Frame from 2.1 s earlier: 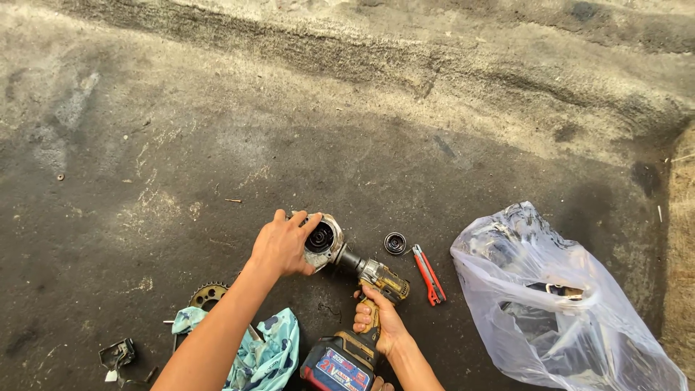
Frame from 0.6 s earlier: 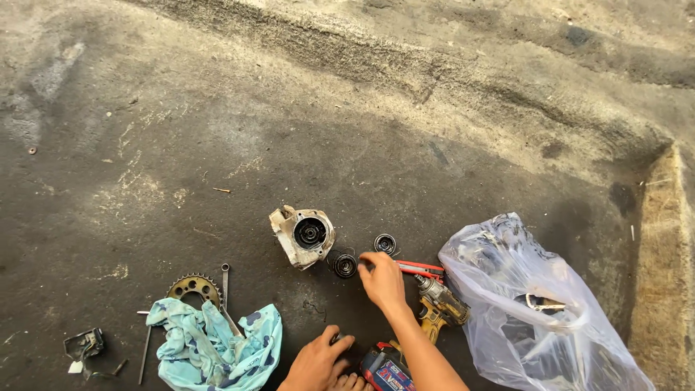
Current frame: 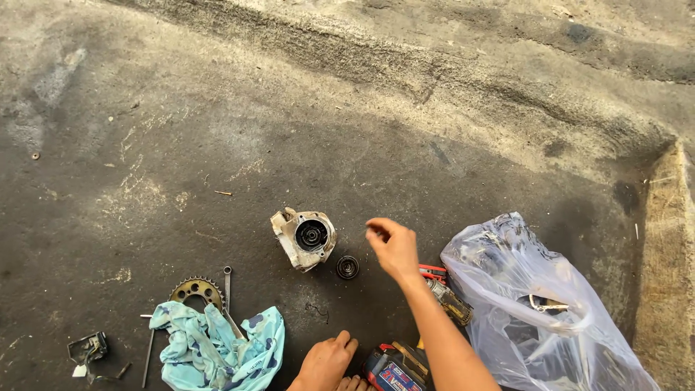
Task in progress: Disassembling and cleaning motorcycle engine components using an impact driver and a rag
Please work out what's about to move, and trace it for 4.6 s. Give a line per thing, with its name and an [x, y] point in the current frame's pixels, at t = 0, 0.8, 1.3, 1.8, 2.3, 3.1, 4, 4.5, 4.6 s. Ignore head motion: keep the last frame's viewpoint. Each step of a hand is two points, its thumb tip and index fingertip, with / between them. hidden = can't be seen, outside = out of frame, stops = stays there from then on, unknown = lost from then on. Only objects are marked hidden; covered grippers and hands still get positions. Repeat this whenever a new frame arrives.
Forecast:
metal cylinder head: [304, 238] [304, 238] [304, 238] [304, 238] [314, 230] [245, 233] stops
light blue patterned rag: [218, 346] [218, 346] [218, 346] [218, 346] [218, 346] [218, 346] outside outside outside
left hand: [341, 357]/[347, 349] [338, 284]/[332, 280] [338, 284]/[333, 279] [330, 288]/[330, 275] [329, 258]/[301, 202] [313, 271]/[294, 230] [209, 342]/[201, 255] outside/[158, 374] outside
right hand: [370, 236]/[368, 224] [354, 266]/[352, 261] [400, 229]/[400, 220] [401, 244]/[395, 225] [355, 286]/[352, 270] [344, 311]/[339, 298] [230, 320]/[164, 267] [76, 341]/[147, 294] [139, 326]/[159, 301]

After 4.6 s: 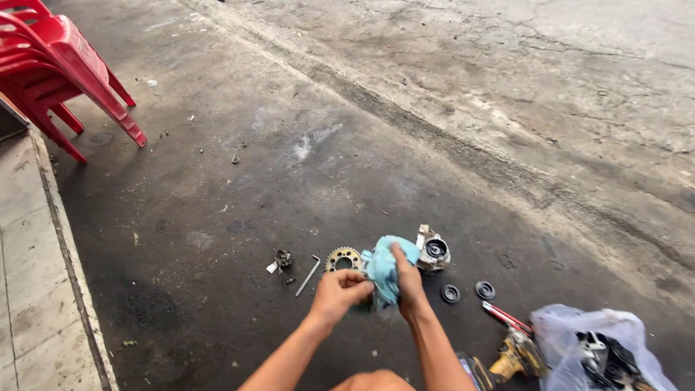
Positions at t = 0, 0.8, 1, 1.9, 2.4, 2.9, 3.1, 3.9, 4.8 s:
metal cylinder head: [432, 249] [432, 249] [432, 249] [432, 249] [432, 261] [434, 264] [432, 265] [434, 271] [434, 274]
light blue patterned rag: [388, 264] [397, 352] stops
L-shaped hex key: [308, 275] [303, 274] [308, 283] [466, 253] [461, 268] [463, 271] [462, 271] [453, 272] [452, 273]
left hand: [369, 291]/[369, 283] [306, 287]/[301, 283] [306, 289]/[301, 289] [466, 263]/[463, 263] [441, 280]/[436, 273] [440, 268]/[436, 268] [412, 244]/[411, 241] [425, 296]/[436, 256] [436, 300]/[427, 258]
right hand: [396, 248]/[386, 253] [432, 334]/[434, 326] [440, 344]/[441, 338] [464, 275]/[465, 256] [468, 281]/[462, 277] [469, 283]/[462, 281] [466, 280]/[460, 277] [458, 281]/[454, 279] [457, 278]/[454, 283]

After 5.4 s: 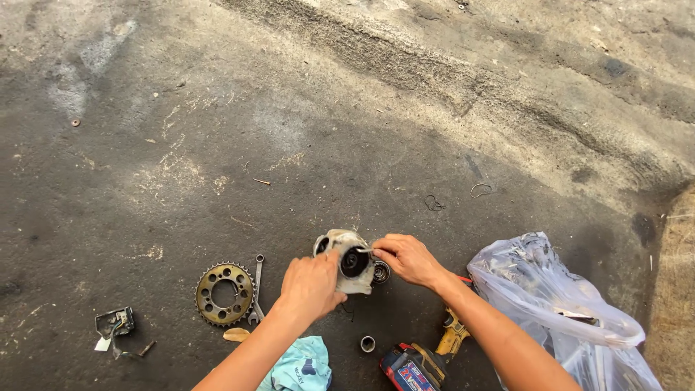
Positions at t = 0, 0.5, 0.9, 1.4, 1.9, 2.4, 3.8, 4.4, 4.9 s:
metal cylinder head: [346, 261] [353, 307] [354, 300] [344, 289] [327, 290] [318, 287] [310, 285] [305, 282] [299, 283]
L-shaped hex key: [368, 251] [372, 268] [375, 282] [400, 253] [352, 288] [349, 311] [334, 288] [336, 300] [327, 311]
left hand: [342, 302]/[331, 263] [330, 328]/[360, 290] [335, 322]/[364, 281] [320, 313]/[346, 263] [321, 313]/[326, 262] [321, 281]/[306, 250] [317, 261]/[316, 253] [322, 265]/[313, 255] [318, 273]/[312, 261]
right hand: [376, 250]/[371, 251] [388, 304]/[388, 299] [380, 309]/[388, 293] [374, 281]/[398, 269] [356, 289]/[347, 288] [343, 285]/[334, 287] [331, 289]/[330, 288] [335, 329]/[338, 325] [317, 329]/[324, 337]

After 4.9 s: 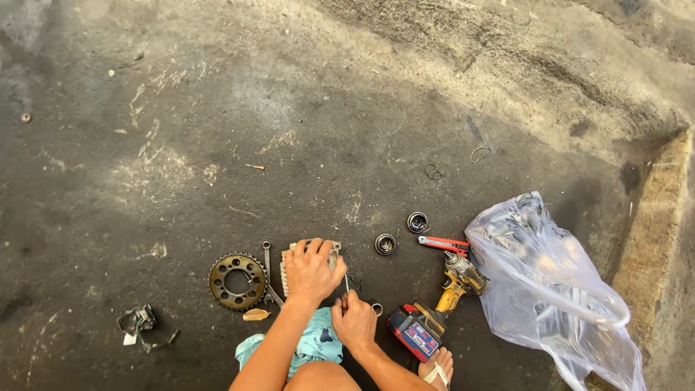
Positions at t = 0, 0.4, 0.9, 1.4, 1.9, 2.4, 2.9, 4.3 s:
metal cylinder head: [319, 269] [324, 267] [326, 269] [319, 260] [307, 254] [318, 260] [329, 262] [338, 251]
L-shaped hex key: [347, 286] [348, 284] [350, 281] [351, 286] [348, 293] [351, 268] [377, 275] [367, 261]
left hand: [337, 257]/[330, 245] [334, 250]/[327, 240] [340, 245]/[329, 236] [335, 253]/[337, 245] [349, 241]/[338, 238] [352, 242]/[337, 243] [347, 269]/[340, 222] [340, 279]/[327, 240]
right hand: [339, 303]/[347, 310] [352, 299]/[351, 297] [350, 289]/[349, 277] [347, 274]/[345, 285] [344, 272]/[344, 281] [350, 278]/[352, 280] [380, 270]/[379, 261] [350, 265]/[354, 262]

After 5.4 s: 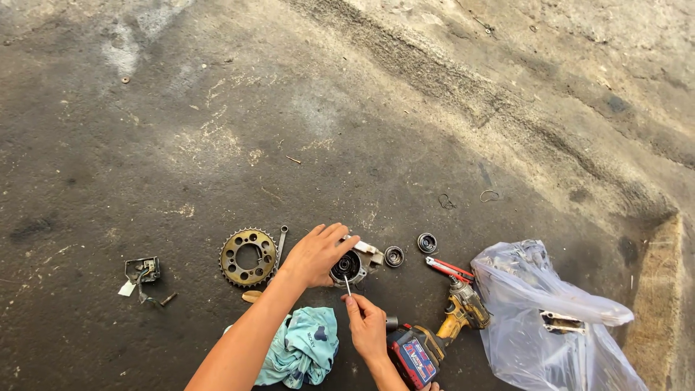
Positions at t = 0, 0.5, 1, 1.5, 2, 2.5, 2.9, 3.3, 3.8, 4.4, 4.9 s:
L-shaped hex key: [349, 290] [349, 288] [357, 287] [345, 292] [344, 290] [345, 291] [344, 290] [342, 290] [341, 290] [379, 274] [372, 262]
left hand: [326, 280]/[355, 237] [337, 282]/[346, 231] [350, 279]/[342, 231] [342, 288]/[358, 237] [352, 286]/[359, 237] [347, 285]/[358, 236] [348, 287]/[357, 235] [350, 287]/[358, 238] [349, 287]/[357, 238] [342, 288]/[361, 239] [353, 278]/[317, 230]
right hand: [349, 300]/[342, 302] [349, 300]/[343, 301] [354, 296]/[343, 298] [340, 301]/[328, 303] [339, 295]/[325, 297] [341, 299]/[328, 302] [339, 296]/[326, 299] [338, 294]/[325, 297] [336, 293]/[323, 300] [414, 261]/[415, 257] [400, 249]/[393, 246]

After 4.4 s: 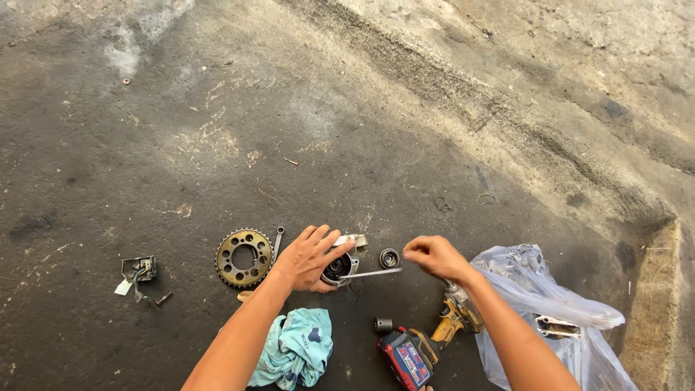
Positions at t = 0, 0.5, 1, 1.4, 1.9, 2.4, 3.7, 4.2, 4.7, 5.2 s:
L-shaped hex key: [370, 274] [364, 262] [354, 240] [335, 257] [352, 270] [365, 281] [320, 297] [367, 286] [338, 264] [367, 318]
left hand: [334, 287]/[353, 238] [345, 278]/[308, 230] [345, 275]/[312, 228] [343, 281]/[323, 230] [335, 259]/[339, 229] [345, 280]/[330, 225] [346, 284]/[330, 228] [349, 282]/[329, 227] [343, 288]/[328, 231] [332, 275]/[328, 230]
right hand: [406, 260]/[406, 256] [392, 248]/[385, 246] [358, 224]/[357, 221] [323, 225]/[320, 220] [302, 322]/[306, 307] [387, 294]/[389, 278] [302, 324]/[303, 309] [384, 303]/[385, 294] [321, 227]/[317, 219] [381, 272]/[371, 271]

